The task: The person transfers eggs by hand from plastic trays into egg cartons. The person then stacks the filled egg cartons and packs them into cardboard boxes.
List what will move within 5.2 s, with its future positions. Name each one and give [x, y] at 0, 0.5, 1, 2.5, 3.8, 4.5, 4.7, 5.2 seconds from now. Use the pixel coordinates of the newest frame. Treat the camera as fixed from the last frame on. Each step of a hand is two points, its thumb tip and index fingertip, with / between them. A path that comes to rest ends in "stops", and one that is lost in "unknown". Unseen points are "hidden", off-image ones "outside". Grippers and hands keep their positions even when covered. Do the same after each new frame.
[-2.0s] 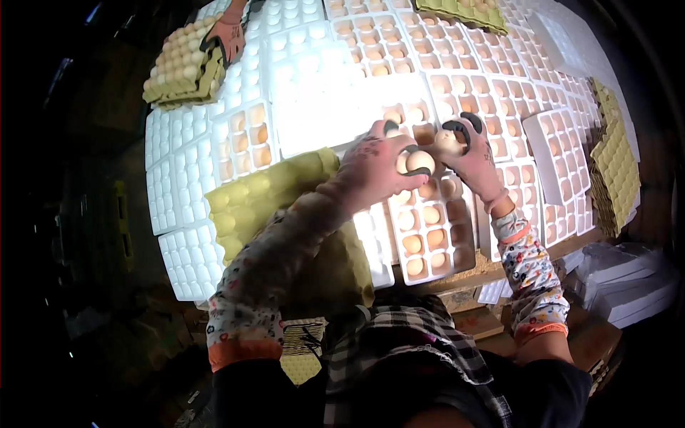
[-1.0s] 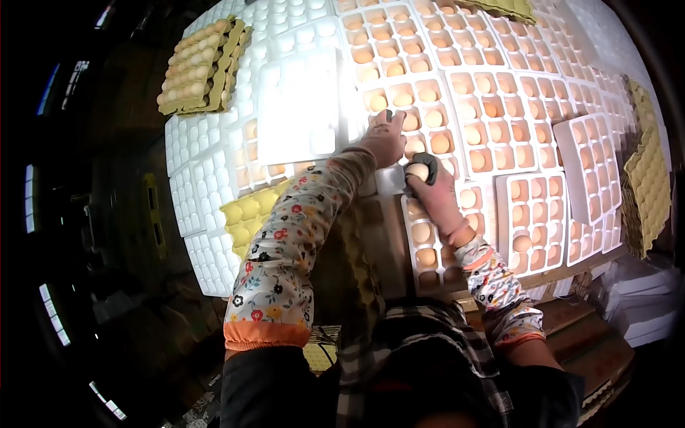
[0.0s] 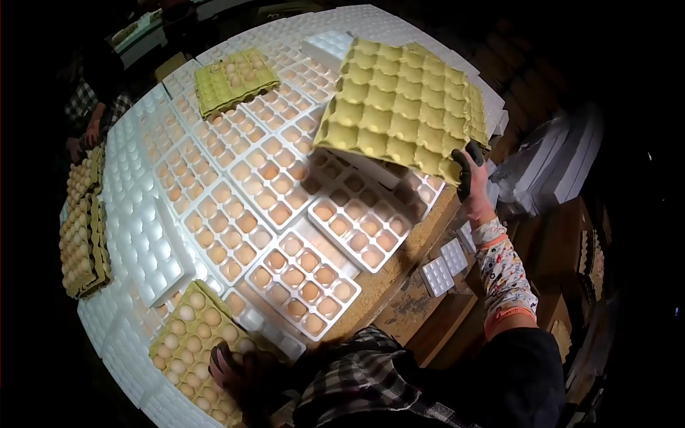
yellow pulp egg tray: [401, 107] [442, 93] [441, 106] stops
yellow pulp egg tray: [203, 353] [203, 353] [211, 362] [202, 367] [203, 361] stops
handful of eggs: hidden hidden hidden hidden [153, 388] [159, 348] [144, 401] [138, 377]
handful of eggs: hidden hidden hidden hidden [163, 369] [167, 322] [159, 357] [151, 371]
left hand: [241, 358]/[215, 346] [257, 350]/[231, 347] [268, 349]/[241, 345] [181, 423]/[161, 404] [145, 384]/[141, 370] [164, 361]/[151, 343] [156, 409]/[143, 395] [141, 377]/[132, 367]
right hand: [451, 155]/[452, 140] [460, 129]/[461, 106] [422, 147]/[420, 124] [198, 390]/[180, 384] [154, 369]/[156, 359] [179, 332]/[164, 323] [160, 362]/[154, 348] [148, 374]/[148, 368]

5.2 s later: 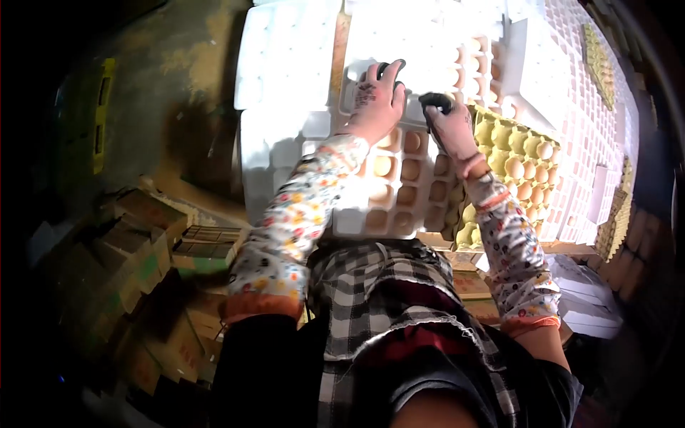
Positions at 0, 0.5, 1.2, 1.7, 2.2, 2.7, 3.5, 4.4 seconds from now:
left hand: [399, 94]/[395, 70] [443, 132]/[444, 115] [510, 224]/[512, 202] [511, 194]/[510, 178] [350, 224]/[354, 208] [332, 204]/[297, 183] [530, 168]/[527, 141] [552, 190]/[548, 162]
right hand: [425, 109]/[419, 101] [520, 236]/[542, 214] [522, 223]/[530, 209] [530, 202]/[534, 179] [395, 205]/[390, 165] [290, 130]/[286, 119] [549, 185]/[558, 161] [555, 183]/[558, 163]

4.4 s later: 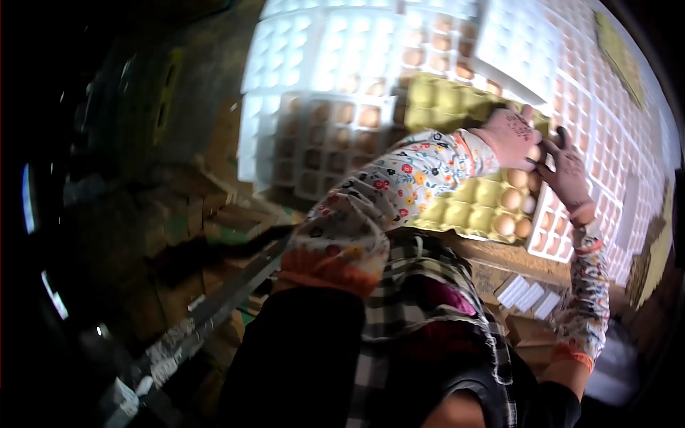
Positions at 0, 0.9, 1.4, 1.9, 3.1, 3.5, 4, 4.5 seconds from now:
yellow pulp egg tray: [471, 160] [471, 160] [471, 160] [471, 160] [471, 160] [471, 160] [480, 152] [568, 171]
white egg: hidden hidden hidden hidden hidden hidden [547, 197] [646, 241]
left hand: [528, 164]/[523, 131] [248, 135]/[232, 126] [457, 173]/[464, 141] [525, 197]/[520, 181] [240, 77]/[236, 70] [272, 68]/[259, 61] [446, 238]/[472, 192] [552, 256]/[565, 250]
right hand: [545, 165]/[546, 138] [237, 115]/[236, 114] [517, 245]/[535, 221] [546, 223]/[547, 210] [259, 76]/[263, 66] [306, 91]/[320, 70] [527, 224]/[539, 195] [645, 244]/[646, 238]

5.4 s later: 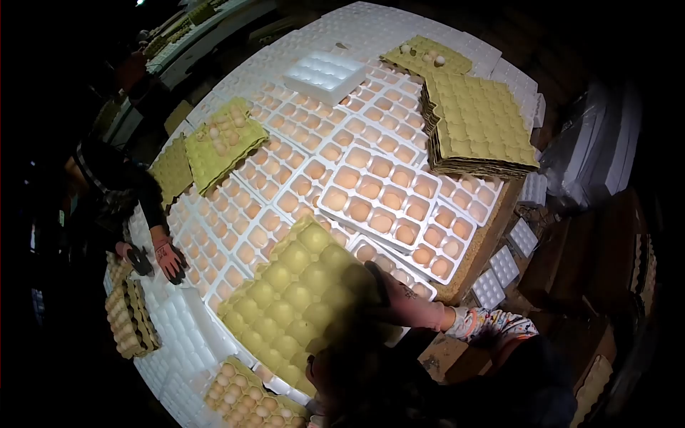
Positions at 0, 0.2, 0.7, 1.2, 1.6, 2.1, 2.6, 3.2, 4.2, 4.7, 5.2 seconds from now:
yellow pulp egg tray: [300, 300] [359, 249] [479, 109] stops
yellow pulp egg tray: [252, 401] [252, 401] [252, 401] [254, 405] [260, 400] [261, 406] [338, 349] [349, 317] stops
white foam egg carton: [195, 332] [195, 332] [195, 332] [195, 332] [195, 332] [195, 332] [195, 332] [195, 332] [195, 332] [207, 360] [273, 416]
handful of eggs: hidden hidden hidden hidden hidden hidden [340, 423] [352, 390] [250, 418] hidden hidden
handful of eggs: hidden hidden hidden hidden hidden hidden [349, 418] [365, 387] [263, 409] hidden hidden
left hand: [343, 356]/[329, 345] [354, 365]/[340, 352] [347, 403]/[332, 389] outside [236, 423]/[235, 420] [229, 425]/[228, 423] [292, 397]/[289, 387] [359, 386]/[347, 378] [245, 412]/[244, 403] [217, 402]/[203, 398] [300, 387]/[282, 376]
right hand: [368, 301]/[375, 255] [443, 250]/[441, 220] [484, 155]/[486, 141] [326, 389]/[319, 372] [274, 412]/[273, 393] [262, 415]/[264, 400] [356, 349]/[355, 338] [377, 374]/[365, 363] [274, 409]/[262, 399] [262, 392]/[238, 374] [332, 414]/[314, 398]

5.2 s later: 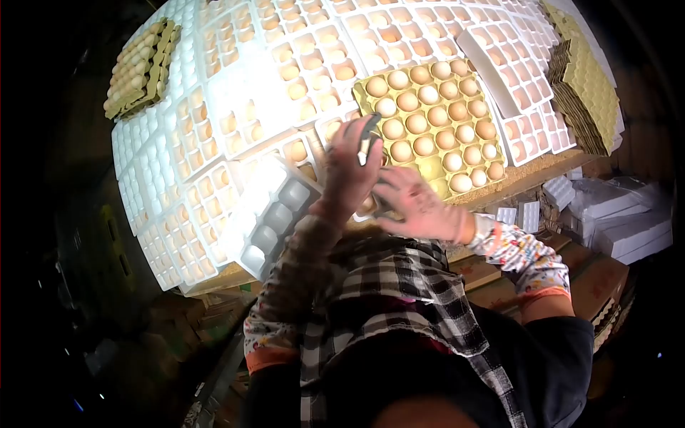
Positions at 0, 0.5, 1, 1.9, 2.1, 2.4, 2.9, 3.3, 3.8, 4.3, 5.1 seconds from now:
handful of eggs: hidden [375, 145] [382, 101] [218, 92] [220, 96] [222, 96] hidden hidden hidden hidden hidden
handful of eggs: hidden [445, 123] [415, 113] [242, 74] [225, 84] hidden hidden hidden hidden hidden hidden
handful of eggs: hidden hidden hidden hidden hidden hidden [376, 76] [361, 69] [407, 67] [243, 72] [163, 119]
handful of eggs: hidden hidden hidden hidden hidden hidden hidden [472, 52] [472, 65] [403, 54] [173, 90]
left hand: [378, 152]/[373, 124] [387, 126]/[377, 121] [387, 118]/[381, 94] [232, 87]/[214, 79] [216, 93]/[207, 89] [210, 93]/[206, 90] [352, 77]/[343, 52] [374, 69]/[366, 60] [423, 82]/[416, 61] [260, 69]/[245, 74] [168, 108]/[154, 111]
right hand: [382, 215]/[370, 184] [449, 120]/[441, 113] [420, 119]/[418, 95] [243, 78]/[237, 72] [220, 83]/[222, 78] [286, 73]/[285, 68] [455, 70]/[449, 57] [458, 42]/[450, 46] [474, 77]/[461, 61] [404, 47]/[404, 50] [167, 93]/[171, 86]

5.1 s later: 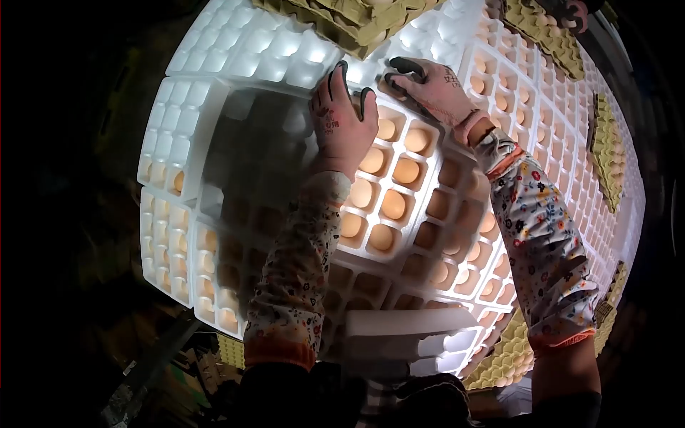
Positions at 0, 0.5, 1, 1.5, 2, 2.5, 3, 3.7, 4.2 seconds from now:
handful of eggs: hidden hidden hidden hidden [526, 362] [535, 357] [520, 394] [214, 152] hidden
handful of eggs: hidden hidden hidden [508, 388] [531, 384] [543, 386] [535, 348] [259, 148] hidden
left hand: [371, 94]/[342, 67] [401, 112]/[370, 78] [494, 391]/[513, 376] [508, 369]/[523, 360] [531, 362]/[532, 352] [539, 367]/[541, 347] [510, 401]/[519, 379] [228, 156]/[223, 125] [274, 123]/[265, 107]
right hand: [398, 78]/[400, 64] [513, 333]/[532, 311] [543, 356]/[544, 348] [530, 376]/[540, 362] [533, 382]/[534, 374] [546, 386]/[548, 371] [528, 352]/[539, 342] [254, 158]/[255, 135] [465, 350]/[474, 329]

